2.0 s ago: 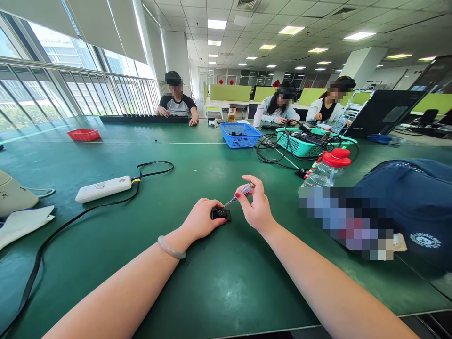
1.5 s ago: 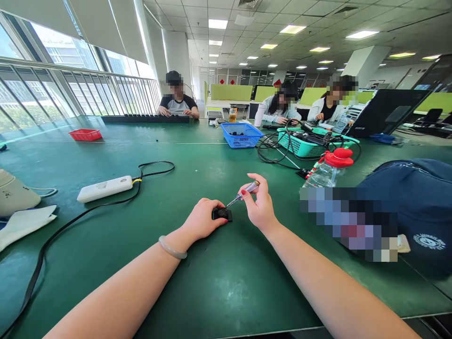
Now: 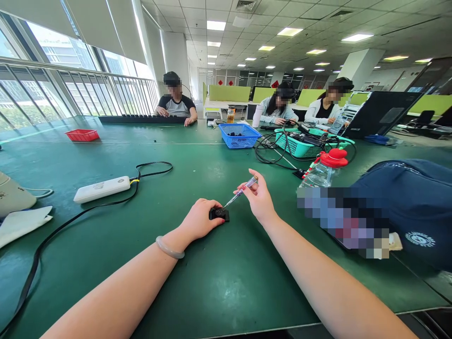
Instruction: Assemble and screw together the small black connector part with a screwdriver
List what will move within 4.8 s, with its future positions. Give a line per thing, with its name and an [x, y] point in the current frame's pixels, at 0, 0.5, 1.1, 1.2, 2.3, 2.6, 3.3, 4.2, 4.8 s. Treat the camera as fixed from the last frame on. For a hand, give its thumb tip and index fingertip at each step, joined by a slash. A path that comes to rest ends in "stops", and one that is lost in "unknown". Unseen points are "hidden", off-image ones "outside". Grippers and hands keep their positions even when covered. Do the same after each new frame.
small clear-handled screwdriver: [240, 192] [240, 193] [239, 194] [239, 194] [241, 194] [240, 193] [240, 194] [238, 199] [237, 212]
right hand: [241, 184]/[247, 171] [245, 182]/[247, 172] [241, 184]/[244, 176] [241, 184]/[244, 176] [245, 184]/[247, 175] [243, 185]/[246, 174] [244, 186]/[247, 175] [236, 191]/[245, 184] [223, 210]/[232, 211]

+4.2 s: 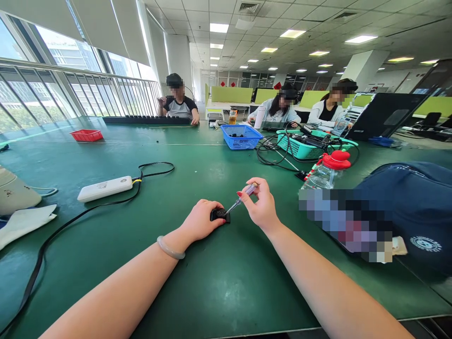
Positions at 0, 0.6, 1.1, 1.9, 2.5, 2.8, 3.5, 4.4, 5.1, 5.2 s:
small clear-handled screwdriver: [239, 200] [238, 212] [202, 263] [247, 194] stops
right hand: [238, 192]/[247, 185] [224, 211]/[234, 212] [202, 251]/[206, 253] [255, 181]/[252, 189] [246, 183]/[248, 191] [247, 180]/[249, 191] [249, 180]/[248, 190] [248, 181]/[248, 191] [244, 184]/[247, 191] [244, 184]/[247, 190]

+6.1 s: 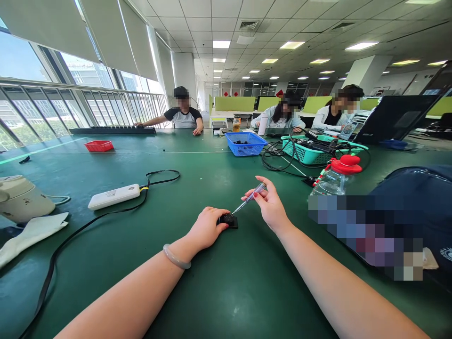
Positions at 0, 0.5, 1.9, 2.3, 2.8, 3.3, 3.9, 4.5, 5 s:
small clear-handled screwdriver: [249, 198] [249, 199] [252, 202] [237, 207] [231, 218] [234, 215] [237, 207] [255, 199] [258, 198]
left hand: [226, 224]/[230, 213] [227, 224]/[231, 215] [228, 228]/[231, 214] [228, 228]/[232, 215] [229, 226]/[229, 222] [229, 226]/[229, 221] [228, 221]/[234, 210] [213, 216]/[220, 210] [250, 249]/[245, 222]
right hand: [252, 190]/[255, 178] [251, 191]/[256, 179] [252, 197]/[254, 182] [238, 207]/[231, 193] [234, 220]/[223, 208] [234, 217]/[224, 205] [233, 209]/[228, 202] [253, 193]/[252, 187] [258, 188]/[258, 186]

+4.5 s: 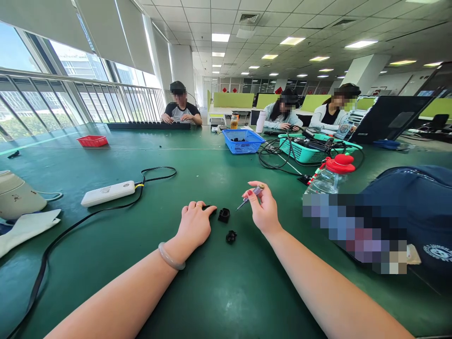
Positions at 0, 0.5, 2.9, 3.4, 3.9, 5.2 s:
black connector housing: [224, 216] [230, 219] [120, 213] [120, 213] hidden [120, 215]
left hand: [208, 213]/[216, 207] [244, 246]/[240, 219] unknown

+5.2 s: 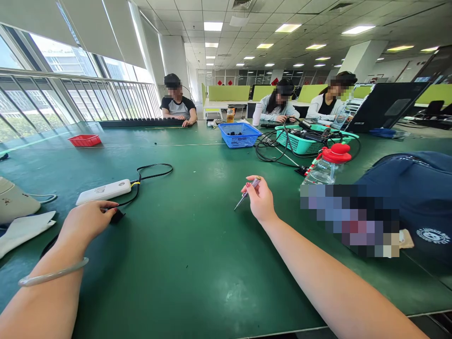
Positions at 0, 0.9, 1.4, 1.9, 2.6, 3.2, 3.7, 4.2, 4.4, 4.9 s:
black connector housing: [117, 216] [117, 217] [114, 218] [114, 218] [114, 214] [112, 214] [115, 216] [152, 212] [168, 210] [223, 212]
left hand: [114, 208]/[116, 208] [117, 206]/[115, 208] [98, 210]/[92, 210] [100, 214]/[95, 219] [113, 215]/[111, 208] [115, 216]/[108, 207] [117, 219]/[112, 213] unknown
right hand: [246, 182]/[246, 180] [246, 182]/[247, 181] [246, 182]/[246, 181] [246, 183]/[246, 181] [246, 183]/[247, 181] [246, 183]/[246, 181] [246, 183]/[246, 182] [243, 186]/[244, 180] [238, 189]/[241, 176] [237, 191]/[232, 179]

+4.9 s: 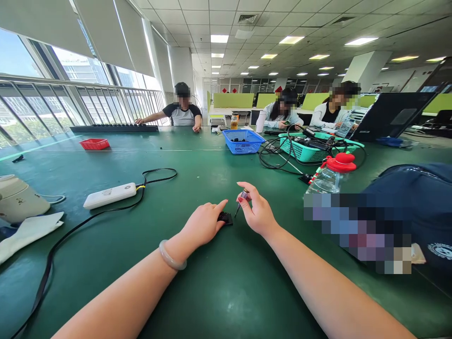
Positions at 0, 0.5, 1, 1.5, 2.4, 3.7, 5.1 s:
left hand: [222, 222]/[227, 202] [222, 223]/[225, 202] [222, 223]/[225, 209] [223, 224]/[225, 214] stops
right hand: [240, 198]/[236, 185] [236, 203]/[228, 189] [238, 205]/[239, 195] [241, 203]/[241, 193] [241, 201]/[241, 190] [244, 190]/[249, 189] [245, 193]/[248, 192]

